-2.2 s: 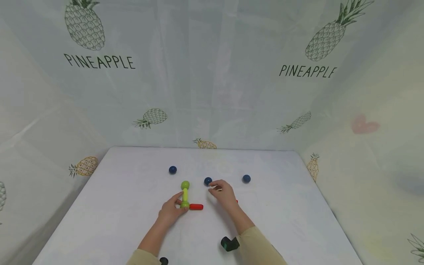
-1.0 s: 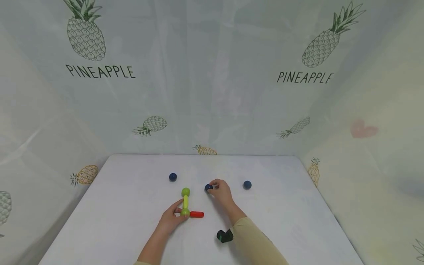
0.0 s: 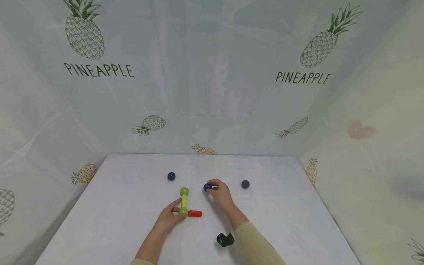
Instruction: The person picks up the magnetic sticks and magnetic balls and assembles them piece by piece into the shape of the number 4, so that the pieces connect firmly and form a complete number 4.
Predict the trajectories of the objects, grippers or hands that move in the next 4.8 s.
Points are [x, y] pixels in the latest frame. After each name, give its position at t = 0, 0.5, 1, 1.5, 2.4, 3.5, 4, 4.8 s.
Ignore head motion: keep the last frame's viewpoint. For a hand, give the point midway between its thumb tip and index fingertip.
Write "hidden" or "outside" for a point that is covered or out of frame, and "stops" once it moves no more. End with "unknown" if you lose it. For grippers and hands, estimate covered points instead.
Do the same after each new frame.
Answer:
dark blue magnetic ball: [207, 187] [208, 192] [208, 200] [209, 204] [208, 209] stops
right hand: [207, 189] [207, 194] [206, 203] [207, 207] [206, 214] [204, 216] [204, 215] [219, 209]

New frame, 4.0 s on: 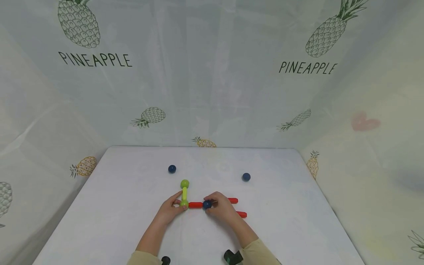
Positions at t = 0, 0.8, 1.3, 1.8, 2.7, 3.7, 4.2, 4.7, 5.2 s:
red magnetic stick: [233, 200] [233, 200] [233, 200] [231, 201] [231, 201] [227, 199] [222, 195] [215, 193] [212, 191]
right hand: [205, 208] [220, 202] [226, 202] [229, 203] [228, 204] [225, 203] [219, 199] [213, 196] [210, 191]

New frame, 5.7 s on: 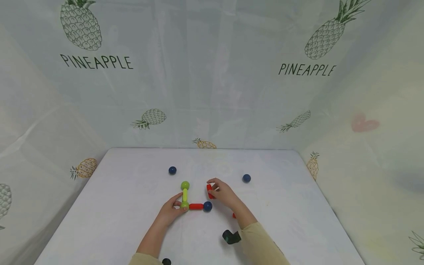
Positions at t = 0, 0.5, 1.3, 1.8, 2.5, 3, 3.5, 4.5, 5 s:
right hand: [208, 190] [207, 191] [206, 193] [208, 191] [220, 184] [229, 181] [238, 180] [246, 182] [246, 183]

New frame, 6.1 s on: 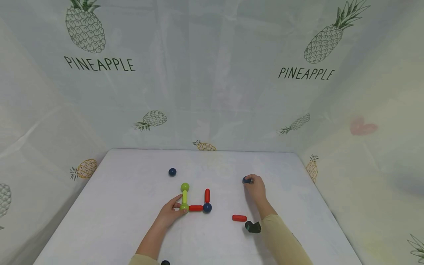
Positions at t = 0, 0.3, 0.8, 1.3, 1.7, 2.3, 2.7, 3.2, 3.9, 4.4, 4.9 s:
dark blue magnetic ball: [246, 180] [246, 180] [244, 178] [236, 179] [230, 180] [222, 182] [218, 183] [215, 183] [210, 183] stops
right hand: [248, 185] [248, 184] [247, 182] [239, 182] [232, 183] [224, 184] [219, 185] [216, 184] [211, 185] stops

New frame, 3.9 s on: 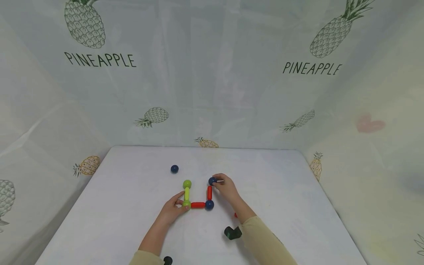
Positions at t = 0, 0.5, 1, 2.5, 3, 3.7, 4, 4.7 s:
right hand: [214, 182] [211, 183] [211, 183] [209, 183] [216, 183] [224, 191] [226, 196] [233, 207]

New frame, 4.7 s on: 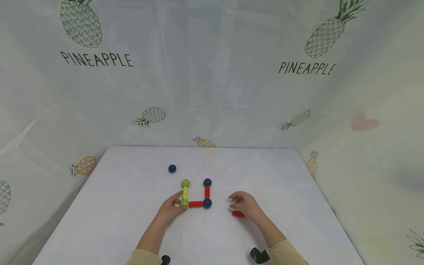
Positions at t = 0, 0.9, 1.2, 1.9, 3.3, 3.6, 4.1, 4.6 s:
red magnetic stick: [239, 214] [237, 213] [236, 213] [236, 213] [219, 215] [216, 218] [210, 220] [209, 219]
right hand: [231, 206] [234, 217] [235, 218] [236, 219] [216, 219] [213, 219] [208, 219] [207, 217]

